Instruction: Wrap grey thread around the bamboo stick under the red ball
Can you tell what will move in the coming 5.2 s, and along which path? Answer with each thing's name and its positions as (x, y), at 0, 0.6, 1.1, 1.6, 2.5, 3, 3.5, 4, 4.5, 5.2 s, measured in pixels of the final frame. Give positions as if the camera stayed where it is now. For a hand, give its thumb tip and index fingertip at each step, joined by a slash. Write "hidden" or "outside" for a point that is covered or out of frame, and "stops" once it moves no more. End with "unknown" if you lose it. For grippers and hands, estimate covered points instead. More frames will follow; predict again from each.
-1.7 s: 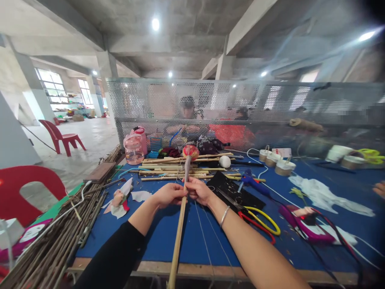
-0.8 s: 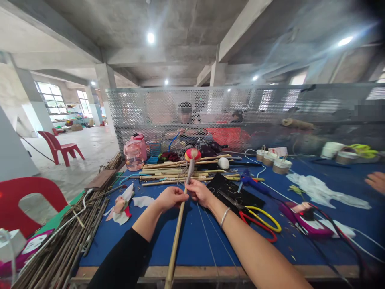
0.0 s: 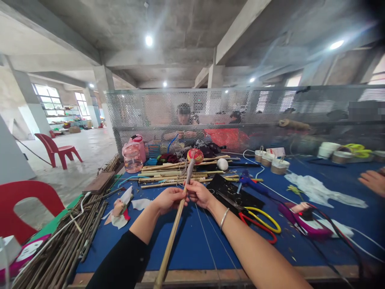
grey thread: (203, 231) (203, 230) (204, 231) (204, 231) (204, 232) (205, 235) (198, 217) (205, 232) (202, 227) (203, 224)
left hand: (188, 195)/(186, 198) (190, 195)/(184, 201) (188, 196)/(183, 199) (188, 193)/(184, 199) (190, 195)/(182, 200) (191, 188)/(185, 182) (268, 274)/(290, 264) (190, 194)/(180, 197) (191, 194)/(185, 198) (189, 191)/(181, 198)

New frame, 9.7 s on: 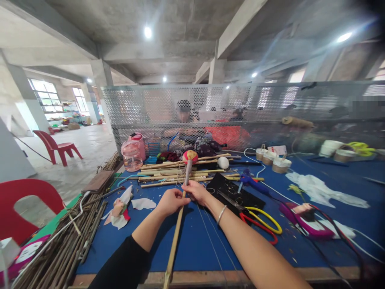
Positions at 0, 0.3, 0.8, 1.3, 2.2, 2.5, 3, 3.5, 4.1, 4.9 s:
grey thread: (206, 230) (206, 229) (207, 230) (207, 230) (206, 231) (206, 230) (206, 231) (204, 231) (203, 230) (197, 230)
right hand: (180, 186)/(185, 187) (182, 187)/(186, 187) (181, 187)/(186, 188) (184, 186)/(187, 186) (183, 187)/(186, 187) (183, 186)/(186, 186) (183, 186)/(186, 185) (184, 186)/(186, 185) (179, 187)/(181, 187) (190, 164)/(191, 169)

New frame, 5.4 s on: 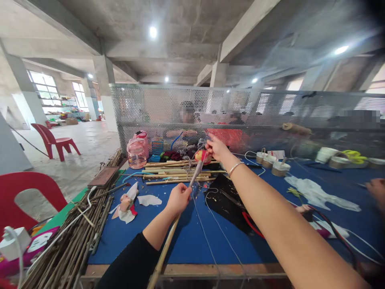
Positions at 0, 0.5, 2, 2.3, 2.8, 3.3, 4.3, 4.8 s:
bamboo stick with red ball: (180, 211) (177, 209) (184, 199) (186, 199) (183, 199) (186, 199) (185, 202) (179, 200)
grey thread: (202, 226) (201, 227) (208, 222) (206, 220) (204, 217) (204, 222) stops
left hand: (191, 188)/(187, 193) (186, 182)/(184, 186) (192, 184)/(186, 191) (191, 183)/(188, 192) (192, 188)/(184, 191) (193, 187)/(188, 192) (192, 187)/(190, 192) (189, 179)/(185, 183)
right hand: (208, 142)/(207, 136) (202, 175)/(205, 171) (188, 180)/(189, 184) (185, 180)/(189, 185) (186, 180)/(186, 184) (186, 181)/(188, 184) (187, 182)/(188, 184) (188, 177)/(186, 181)

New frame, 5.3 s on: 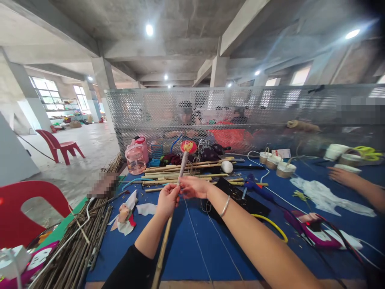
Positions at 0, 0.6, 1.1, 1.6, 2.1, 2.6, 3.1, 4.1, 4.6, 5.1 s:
bamboo stick with red ball: (173, 207) (176, 211) (177, 213) (178, 214) (185, 209) (185, 211) (183, 213) stops
grey thread: (194, 230) (206, 234) (210, 241) (212, 244) (209, 240) stops
left hand: (181, 186)/(177, 188) (188, 193)/(188, 190) (189, 192)/(188, 188) (188, 194)/(188, 191) (190, 191)/(192, 197) (191, 192)/(190, 198) (193, 196)/(189, 200) (195, 199)/(187, 202) (193, 196)/(188, 201) (193, 194)/(190, 201)
right hand: (179, 177)/(180, 180) (186, 187)/(189, 189) (187, 190)/(186, 187) (188, 189)/(186, 193) (190, 187)/(188, 191) (188, 188)/(187, 192) (189, 189)/(191, 193) (188, 189)/(190, 190) stops

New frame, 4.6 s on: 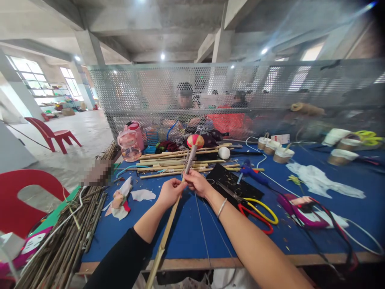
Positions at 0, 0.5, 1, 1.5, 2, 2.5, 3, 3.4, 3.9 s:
bamboo stick with red ball: (177, 202) (178, 201) (177, 197) (179, 195) stops
grey thread: (202, 225) (201, 224) (200, 219) stops

